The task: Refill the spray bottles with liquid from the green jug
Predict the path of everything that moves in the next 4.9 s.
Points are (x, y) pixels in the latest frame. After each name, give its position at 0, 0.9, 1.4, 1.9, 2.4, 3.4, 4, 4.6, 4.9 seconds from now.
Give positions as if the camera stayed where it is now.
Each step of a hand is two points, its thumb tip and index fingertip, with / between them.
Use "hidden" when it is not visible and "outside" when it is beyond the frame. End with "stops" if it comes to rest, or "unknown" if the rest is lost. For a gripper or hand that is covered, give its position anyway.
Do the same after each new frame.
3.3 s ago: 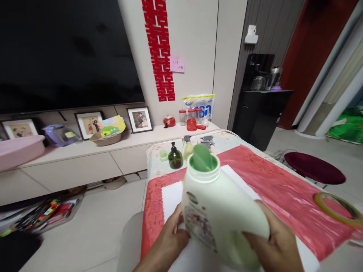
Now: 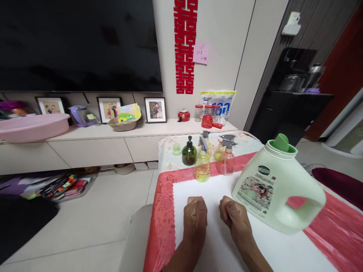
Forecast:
yellow translucent spray bottle: (202, 168) (202, 168) (202, 168) (202, 168) (202, 168) (202, 168) (202, 168) (202, 162) (202, 178)
grey trigger spray head: (204, 144) (204, 144) (204, 144) (204, 144) (204, 144) (204, 144) (204, 144) (203, 143) (201, 152)
left hand: (199, 196)/(204, 220) (199, 192)/(204, 217) (200, 192)/(205, 218) (201, 192)/(205, 219) (202, 192)/(206, 219) (202, 194)/(205, 219) (201, 177)/(193, 166) (210, 172)/(195, 155) (212, 188)/(198, 170)

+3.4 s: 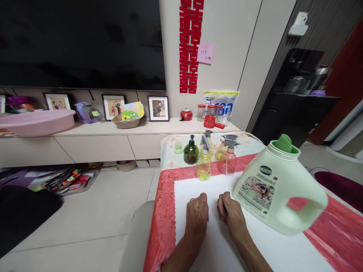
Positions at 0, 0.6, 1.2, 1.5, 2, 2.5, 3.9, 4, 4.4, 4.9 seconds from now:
yellow translucent spray bottle: (204, 168) (204, 168) (204, 161) (204, 177) (208, 202) (215, 207) stops
grey trigger spray head: (205, 144) (205, 144) (205, 143) (203, 151) (210, 173) (223, 179) (217, 180) (216, 180) (220, 186) (226, 182)
left hand: (203, 192)/(206, 216) (202, 175)/(195, 164) (211, 171)/(197, 154) (214, 187)/(199, 169) (216, 214)/(200, 188) (222, 217)/(209, 191) (222, 216)/(209, 191) (223, 217)/(209, 191) (224, 218)/(210, 191) (224, 221)/(210, 192)
right hand: (224, 191)/(222, 215) (225, 192)/(222, 216) (225, 194)/(220, 217) (227, 195)/(223, 216) (229, 192)/(228, 199) (216, 194)/(215, 188) (213, 191)/(220, 178) (213, 191)/(222, 173) (217, 194)/(224, 172) (220, 194)/(222, 184)

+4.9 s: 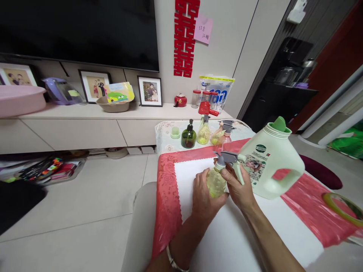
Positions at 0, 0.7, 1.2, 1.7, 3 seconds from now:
yellow translucent spray bottle: (216, 182) (219, 183) (218, 183) (219, 182) (196, 172)
grey trigger spray head: (228, 159) (228, 156) (227, 155) (232, 149) (207, 158)
left hand: (222, 192)/(210, 170) (227, 196)/(214, 170) (226, 196)/(214, 170) (226, 197)/(213, 170) (203, 176)/(187, 162)
right hand: (222, 170)/(222, 162) (222, 172)/(222, 161) (224, 167)/(221, 163) (226, 161)/(225, 154) (204, 164)/(205, 166)

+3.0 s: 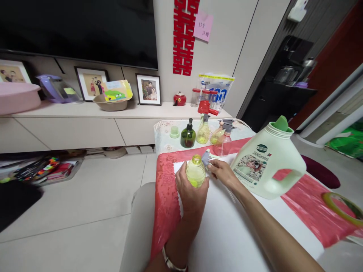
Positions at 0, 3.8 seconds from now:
pale green detergent jug: (269, 162) (297, 198)
yellow translucent spray bottle: (196, 172) (210, 175)
grey trigger spray head: (207, 158) (196, 163)
left hand: (203, 177)/(187, 162) (214, 186)/(202, 165)
right hand: (204, 163)/(205, 166) (310, 184)/(293, 167)

